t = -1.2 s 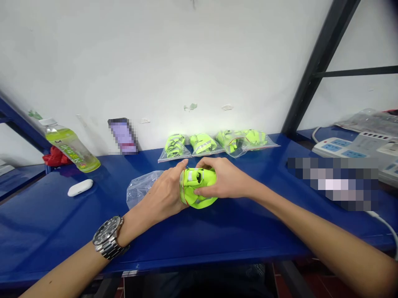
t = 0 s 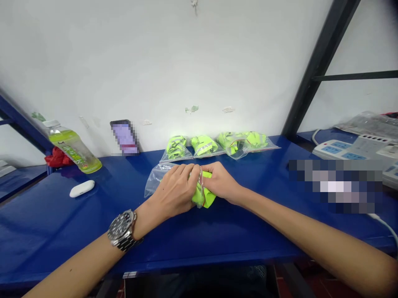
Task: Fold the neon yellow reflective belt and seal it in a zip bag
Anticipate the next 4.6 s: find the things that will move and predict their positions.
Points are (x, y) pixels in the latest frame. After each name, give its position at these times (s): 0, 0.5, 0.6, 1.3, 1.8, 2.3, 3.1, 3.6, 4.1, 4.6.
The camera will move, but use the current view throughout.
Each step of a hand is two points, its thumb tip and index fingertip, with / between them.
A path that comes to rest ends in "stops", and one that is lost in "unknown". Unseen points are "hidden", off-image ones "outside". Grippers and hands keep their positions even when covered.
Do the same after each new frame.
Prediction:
neon yellow reflective belt: (197, 190) (195, 190) (191, 189) (184, 185) (185, 187) (182, 185) (177, 185) (180, 179) (179, 186) (183, 183)
clear zip bag: (170, 184) (172, 185) (172, 185) (181, 185) (182, 188) (184, 187) (177, 187) (181, 179) (182, 189) (185, 186)
left hand: (195, 191)/(200, 173) (197, 192)/(198, 170) (192, 189)/(199, 168) (207, 190)/(208, 157) (211, 200)/(206, 162) (212, 196)/(225, 175) (205, 196)/(213, 176) (205, 189)/(192, 157) (211, 198)/(216, 180) (218, 201)/(212, 171)
right hand: (194, 183)/(198, 184) (201, 200)/(195, 188) (196, 195)/(193, 187) (202, 187)/(210, 189) (207, 190)/(214, 199) (208, 184)/(211, 189) (202, 192)/(202, 195) (199, 179)/(203, 171) (196, 185)/(200, 185) (205, 194)/(205, 185)

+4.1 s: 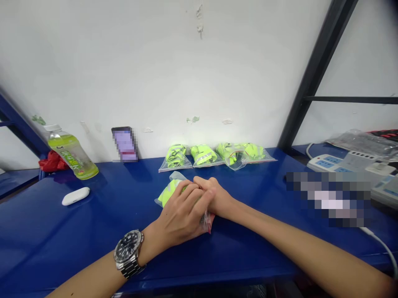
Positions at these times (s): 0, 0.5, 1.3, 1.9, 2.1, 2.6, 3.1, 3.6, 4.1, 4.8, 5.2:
neon yellow reflective belt: (179, 195) (184, 193) (180, 193) (189, 192) (195, 191) (200, 189) (186, 179) (192, 179) (199, 177) (206, 181) (207, 179)
clear zip bag: (182, 198) (186, 195) (183, 194) (191, 192) (197, 190) (203, 188) (187, 179) (193, 177) (199, 174) (207, 177) (208, 176)
left hand: (211, 209)/(217, 190) (218, 212)/(213, 181) (208, 202)/(218, 186) (224, 206)/(210, 174) (224, 206)/(207, 172) (201, 180)/(209, 175) (182, 160)/(177, 160) (184, 168)/(180, 164) (184, 160)/(178, 160) (190, 160)/(187, 159) (187, 156)/(184, 160)
right hand: (195, 195)/(200, 194) (206, 204)/(205, 195) (195, 196)/(202, 195) (204, 191)/(212, 186) (199, 192)/(215, 185) (213, 175)/(214, 173) (215, 180)/(214, 177) (221, 176)/(217, 173) (222, 162)/(222, 161) (233, 158)/(225, 153) (234, 157)/(232, 159)

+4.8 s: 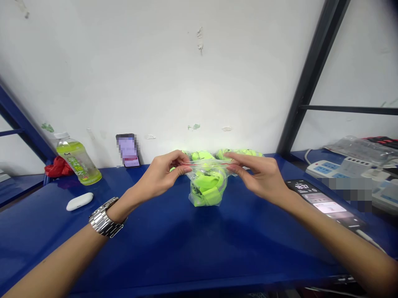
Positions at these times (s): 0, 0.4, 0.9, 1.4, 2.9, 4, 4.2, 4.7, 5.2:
left hand: (191, 167)/(189, 166) (189, 164)/(186, 167) (186, 164)/(185, 168) (198, 171)/(198, 166) (203, 175)/(205, 168) (201, 175)/(200, 179) (202, 176)/(199, 181) (202, 178)/(200, 184) (199, 176)/(201, 181)
right hand: (232, 166)/(225, 161) (233, 164)/(231, 167) (230, 166)/(233, 170) (232, 167)/(235, 173) (223, 167)/(218, 172) (219, 175)/(217, 179) (223, 177)/(219, 181) (225, 179)/(219, 185) (224, 176)/(217, 181)

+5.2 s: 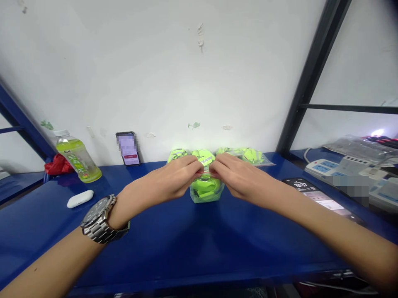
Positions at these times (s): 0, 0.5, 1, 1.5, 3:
left hand: (199, 174)/(201, 179) (200, 176)/(199, 182) (204, 177)/(197, 184) (201, 179)/(203, 183) (187, 192)/(182, 194)
right hand: (223, 174)/(217, 179) (220, 174)/(217, 180) (214, 177)/(210, 180) (223, 178)/(215, 181) (235, 184)/(232, 192)

